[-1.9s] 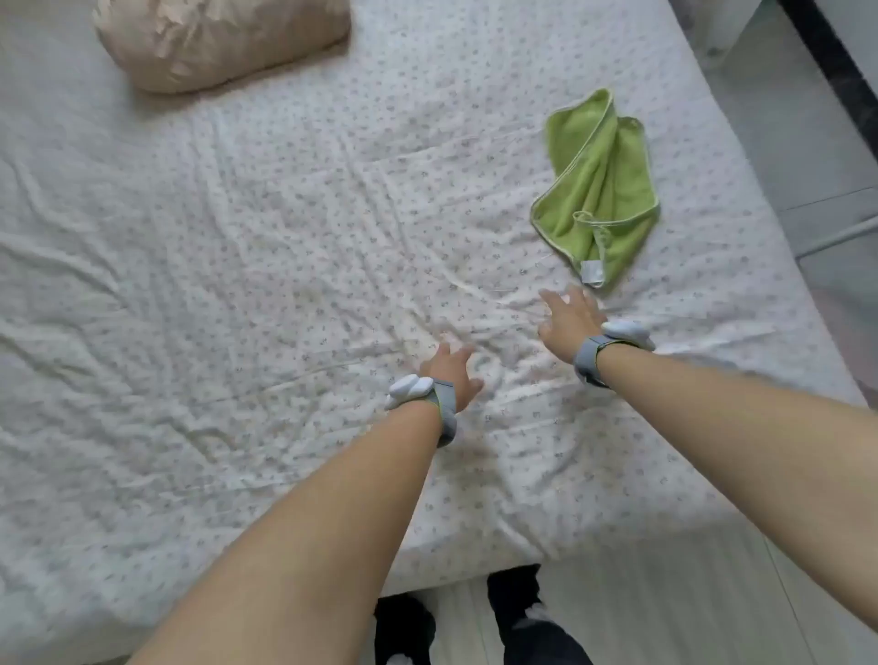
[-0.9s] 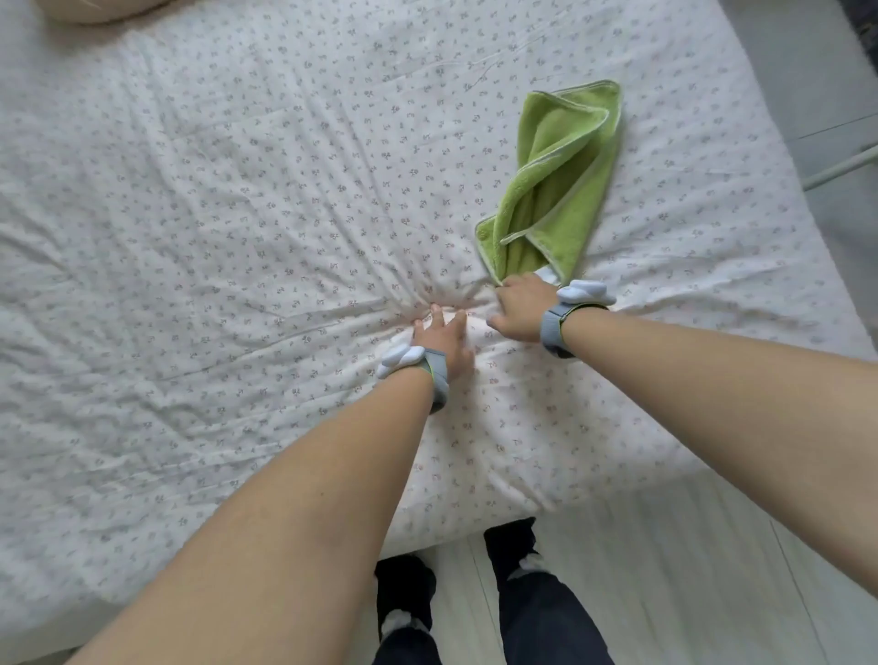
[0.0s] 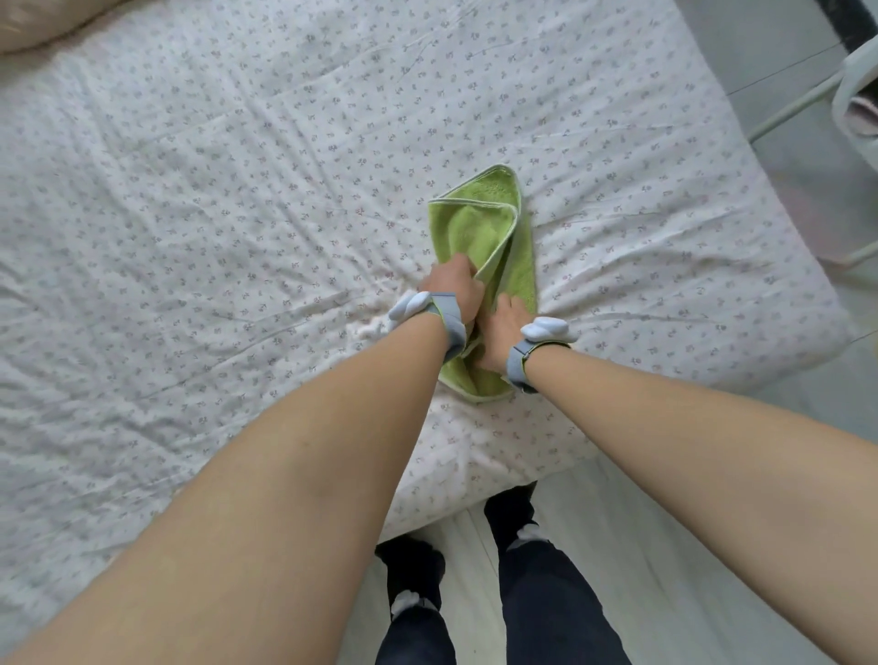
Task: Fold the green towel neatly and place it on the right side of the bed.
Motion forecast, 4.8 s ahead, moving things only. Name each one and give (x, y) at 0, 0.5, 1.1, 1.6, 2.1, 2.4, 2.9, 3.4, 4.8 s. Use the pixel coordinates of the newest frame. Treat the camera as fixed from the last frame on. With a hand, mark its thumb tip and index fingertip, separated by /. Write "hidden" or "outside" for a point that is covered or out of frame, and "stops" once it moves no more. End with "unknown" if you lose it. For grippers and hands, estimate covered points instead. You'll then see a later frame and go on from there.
green towel: (488, 278) (469, 277) (475, 286) (476, 329) (456, 313) (458, 288) (449, 274) (462, 263) (524, 251)
left hand: (472, 280)/(468, 274) (364, 313)/(363, 314) (444, 341)/(432, 338) (413, 406)/(383, 398) (381, 363)/(370, 349) (369, 285)/(375, 296) (380, 295)/(335, 284) (415, 295)/(404, 278) (475, 293)/(463, 281)
right hand: (475, 353)/(485, 321) (523, 324)/(539, 295) (557, 324)/(551, 317) (613, 376)/(610, 364) (582, 303)/(573, 299) (553, 235)/(550, 246) (536, 188)/(559, 195) (473, 227)/(458, 245) (568, 245)/(569, 261)

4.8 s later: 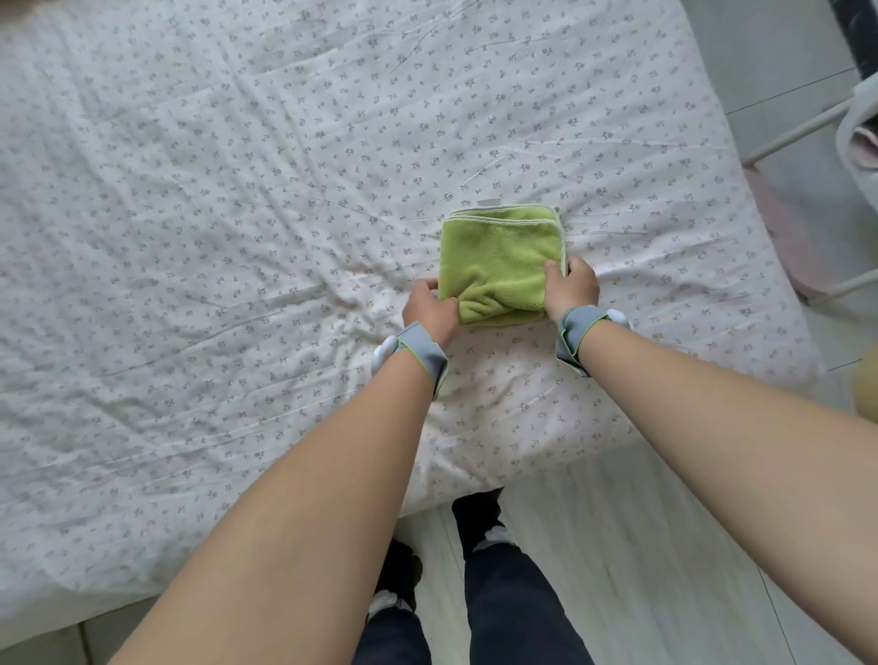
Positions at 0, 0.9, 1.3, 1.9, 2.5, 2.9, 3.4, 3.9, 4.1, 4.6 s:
green towel: (501, 265) (484, 274) (482, 273) (443, 264) (473, 281) (471, 274) (443, 232) (427, 237) (422, 252) (408, 247)
left hand: (451, 300)/(442, 285) (434, 316)/(429, 314) (435, 291)/(410, 300) (422, 300)/(420, 264) (467, 356)/(480, 308) (464, 329)/(465, 302) (414, 226)/(421, 220) (387, 225)/(376, 203) (388, 260)/(377, 236) (431, 314)/(408, 290)
right hand: (549, 259)/(549, 274) (541, 270)/(537, 295) (534, 288)/(535, 286) (488, 242)/(461, 244) (489, 268)/(495, 269) (472, 260)/(494, 266) (466, 241)/(467, 237) (485, 257)/(494, 241) (481, 245)/(492, 229) (450, 228)/(456, 209)

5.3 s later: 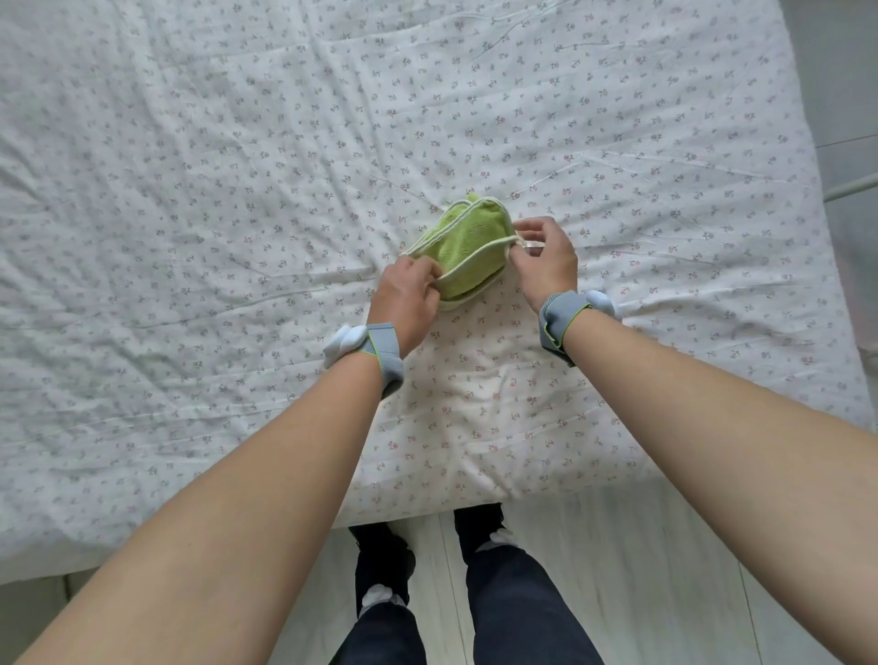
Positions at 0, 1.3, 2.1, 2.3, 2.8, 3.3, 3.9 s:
green towel: (464, 248) (441, 257) (443, 257) (449, 259) (444, 263) (453, 283) (467, 286)
left hand: (429, 288)/(436, 280) (411, 278)/(417, 284) (416, 331)/(430, 316) (428, 329)/(432, 320) (421, 336)/(426, 330) (401, 325)/(401, 327) (438, 299)/(423, 277)
right hand: (512, 245)/(514, 230) (435, 305)/(446, 265) (477, 298)/(465, 275) (473, 326)/(464, 289) (477, 302)/(474, 290) (482, 322)/(488, 306) (502, 303)/(505, 297)

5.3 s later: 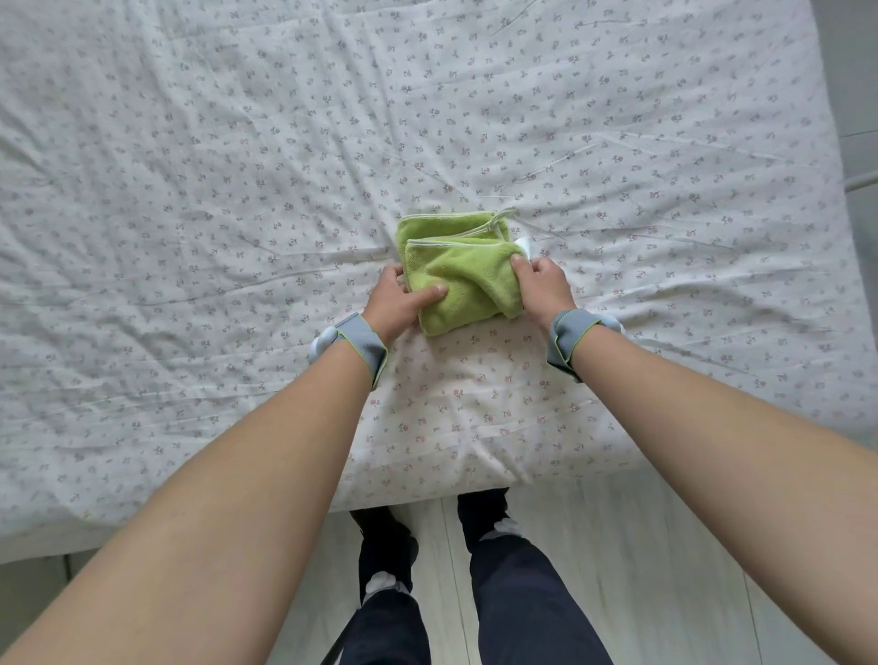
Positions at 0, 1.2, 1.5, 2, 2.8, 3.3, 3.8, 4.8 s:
green towel: (461, 271) (447, 266) (453, 257) (463, 248) (453, 267) (449, 265) (453, 269) (469, 274)
left hand: (445, 291)/(415, 274) (392, 262)/(402, 226) (402, 229)/(412, 200) (429, 284)/(426, 285) (418, 295)/(400, 321) (422, 307)/(406, 307) (429, 301)/(425, 294) (429, 321)/(457, 300)
right hand: (516, 253)/(517, 273) (462, 266)/(490, 248) (481, 271)/(484, 260) (513, 227)/(506, 237) (495, 255)/(512, 254) (495, 221)/(500, 221) (482, 289)/(504, 284) (510, 290)/(525, 297)

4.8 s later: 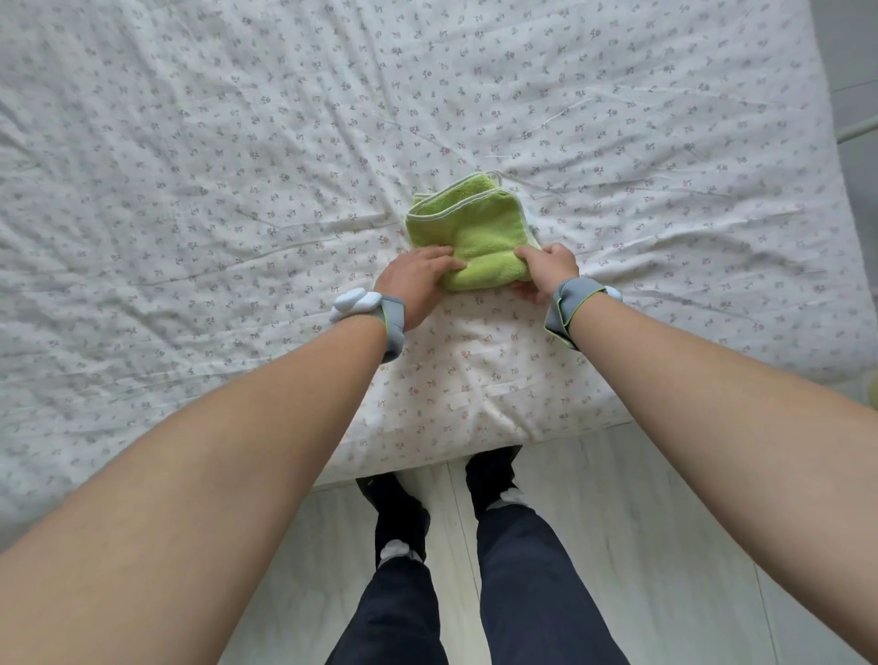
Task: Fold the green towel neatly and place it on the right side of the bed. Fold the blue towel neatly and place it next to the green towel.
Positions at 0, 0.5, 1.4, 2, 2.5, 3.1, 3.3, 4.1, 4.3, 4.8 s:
green towel: (471, 234) (468, 232) (468, 231) (500, 163) (520, 129) (565, 113) (564, 112) (573, 98) stops
left hand: (433, 283)/(460, 261) (425, 239)/(429, 238) (490, 256)/(471, 253) (525, 183)/(520, 189) (499, 116)/(480, 122) (550, 104)/(505, 128) (541, 112)/(500, 121) (182, 106)/(210, 92) outside unknown
right hand: (512, 248)/(527, 255) (540, 181)/(548, 197) (497, 243)/(472, 221) (520, 191)/(530, 197) (583, 120)/(580, 114) (634, 85)/(638, 87) (627, 88)/(635, 89) (344, 143)/(294, 90) outside unknown

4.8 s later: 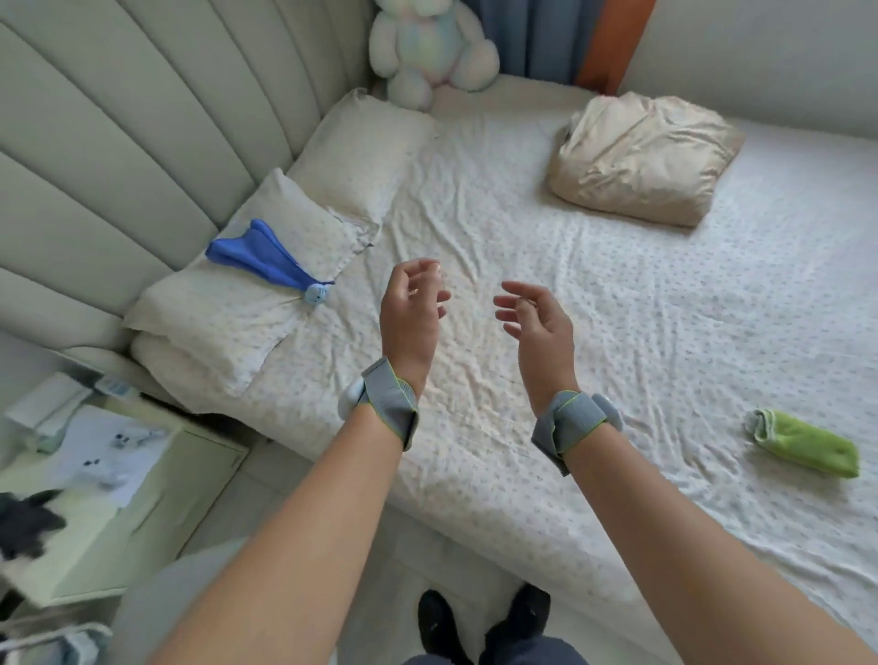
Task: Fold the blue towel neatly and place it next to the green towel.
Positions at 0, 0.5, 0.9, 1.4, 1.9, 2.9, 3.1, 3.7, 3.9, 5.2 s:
blue towel: (263, 258) (263, 258) (263, 258) (263, 258) (281, 264) (317, 265) (342, 271) (462, 304) (489, 356) (491, 459)
left hand: (435, 269)/(440, 266) (336, 178)/(340, 173) (237, 190)/(236, 180) (219, 242)/(219, 244) (250, 252)/(228, 241) (286, 239)/(283, 241) (313, 236)/(307, 235) (456, 313)/(451, 300) (484, 372)/(486, 359) (460, 402)/(448, 387)
right hand: (523, 305)/(503, 291) (424, 198)/(410, 186) (308, 209)/(305, 202) (280, 264)/(278, 263) (278, 284)/(286, 273) (344, 267)/(344, 260) (377, 265)/(370, 257) (485, 296)/(477, 312) (507, 331)/(497, 357) (505, 402)/(492, 371)

